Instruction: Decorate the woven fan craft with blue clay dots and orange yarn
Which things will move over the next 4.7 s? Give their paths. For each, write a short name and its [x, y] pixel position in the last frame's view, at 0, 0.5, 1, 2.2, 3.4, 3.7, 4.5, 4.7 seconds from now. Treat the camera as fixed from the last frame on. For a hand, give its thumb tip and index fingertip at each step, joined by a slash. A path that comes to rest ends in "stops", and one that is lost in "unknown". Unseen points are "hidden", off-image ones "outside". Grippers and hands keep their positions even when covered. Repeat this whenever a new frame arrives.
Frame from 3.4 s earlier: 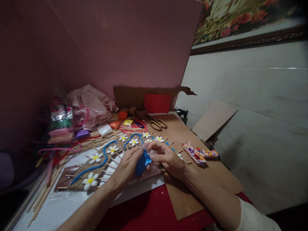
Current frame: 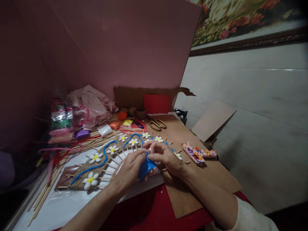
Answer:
left hand: [147, 154]/[152, 153] [146, 148]/[152, 155] [146, 149]/[150, 156] [146, 150]/[148, 160] [147, 150]/[149, 161] [144, 149]/[145, 159] stops
right hand: [148, 158]/[153, 155] [151, 155]/[149, 151] [150, 157]/[150, 154] [150, 152]/[147, 151] [151, 157]/[151, 156] [155, 144]/[151, 152] [161, 139]/[150, 153] [160, 142]/[149, 153]

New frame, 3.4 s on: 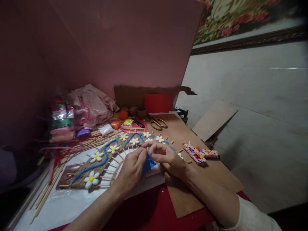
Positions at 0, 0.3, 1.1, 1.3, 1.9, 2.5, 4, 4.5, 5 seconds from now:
small plastic bag of blue clay: [148, 164] [147, 162] [146, 161] [146, 161] [145, 160] [144, 159] [146, 159] [147, 161] [147, 162]
left hand: [148, 149]/[150, 160] [145, 148]/[146, 159] [144, 148]/[146, 158] [144, 147]/[145, 157] [147, 148]/[148, 154] [147, 149]/[147, 151] [147, 147]/[147, 149] [147, 149]/[146, 152] [149, 150]/[148, 152]
right hand: [152, 156]/[153, 156] [156, 143]/[152, 151] [162, 138]/[151, 153] [161, 141]/[150, 153] [157, 139]/[158, 148] [160, 138]/[155, 142] [153, 144]/[154, 151] [151, 149]/[153, 154] [151, 150]/[153, 156]

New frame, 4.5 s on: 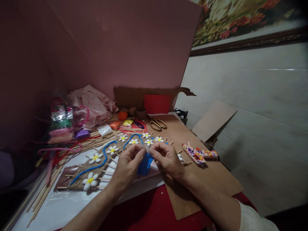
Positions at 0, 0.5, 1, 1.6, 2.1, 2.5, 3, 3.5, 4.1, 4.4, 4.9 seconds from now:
small plastic bag of blue clay: [146, 162] [146, 163] [146, 160] [145, 163] [146, 163] [144, 158] [145, 153] [110, 130] [94, 133] [88, 134] [88, 134]
left hand: [146, 150]/[145, 153] [148, 151]/[147, 153] [146, 149]/[144, 153] [147, 150]/[145, 155] [146, 150]/[146, 156] [144, 147]/[144, 153] [151, 154]/[150, 152] [120, 134]/[116, 134] unknown
right hand: [150, 150]/[152, 155] [150, 151]/[153, 156] [151, 150]/[153, 155] [150, 150]/[153, 155] [149, 152]/[152, 156] [152, 148]/[154, 153] [155, 144]/[155, 149] [155, 144]/[158, 151] [169, 133]/[170, 136] [168, 132]/[170, 134] [164, 136]/[167, 136]

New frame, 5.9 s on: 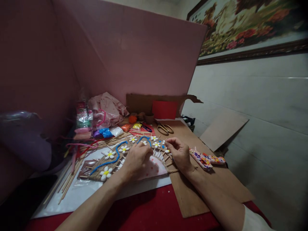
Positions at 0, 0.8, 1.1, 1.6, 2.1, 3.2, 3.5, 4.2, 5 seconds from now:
left hand: [149, 152]/[152, 156] [156, 162]/[158, 168] [155, 162]/[158, 167] [158, 152]/[156, 162] [158, 153]/[157, 158] [152, 157]/[155, 163] [151, 158]/[153, 162] [156, 147]/[158, 148] [162, 150]/[160, 157]
right hand: [165, 143]/[166, 143] [165, 143]/[165, 144] [165, 143]/[164, 144] [161, 151]/[159, 149] [161, 150]/[159, 149] [159, 155]/[158, 154] [159, 159]/[156, 157] [163, 148]/[162, 143] [162, 149]/[163, 144]

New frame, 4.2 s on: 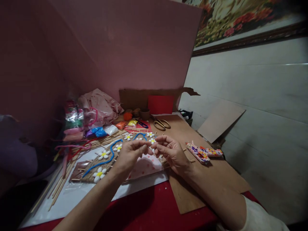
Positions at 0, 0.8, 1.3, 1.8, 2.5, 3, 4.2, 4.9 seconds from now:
left hand: [150, 144]/[152, 146] [156, 148]/[155, 155] [154, 151]/[155, 156] [145, 147]/[145, 151] [154, 147]/[154, 157] [150, 155]/[152, 161] [137, 135]/[133, 145] [141, 152]/[145, 149]
right hand: [157, 146]/[157, 140] [156, 146]/[157, 141] [154, 148]/[156, 146] [155, 148]/[156, 143] [155, 146]/[156, 151] [152, 152]/[153, 156] [146, 182]/[153, 184] [146, 180]/[152, 183]

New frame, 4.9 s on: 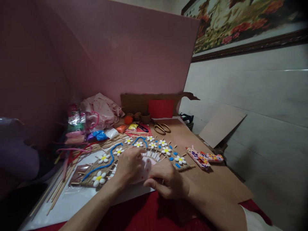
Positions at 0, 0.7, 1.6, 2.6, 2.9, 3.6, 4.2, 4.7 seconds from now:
ball of orange yarn: [128, 119] [128, 119] [128, 119] [128, 119] [129, 118] [130, 108] [152, 165] [148, 199]
left hand: [141, 156]/[145, 154] [152, 168]/[150, 155] [152, 172]/[151, 163] [149, 161]/[148, 151] [133, 120]/[131, 119] [133, 106]/[135, 106] [159, 164]/[159, 164] [148, 192]/[151, 192]
right hand: [145, 185]/[151, 188] [156, 155]/[158, 164] [154, 157]/[157, 166] [155, 156]/[157, 161] [155, 160]/[158, 170] [156, 154]/[156, 161] [169, 137]/[168, 140] [163, 142]/[164, 145]

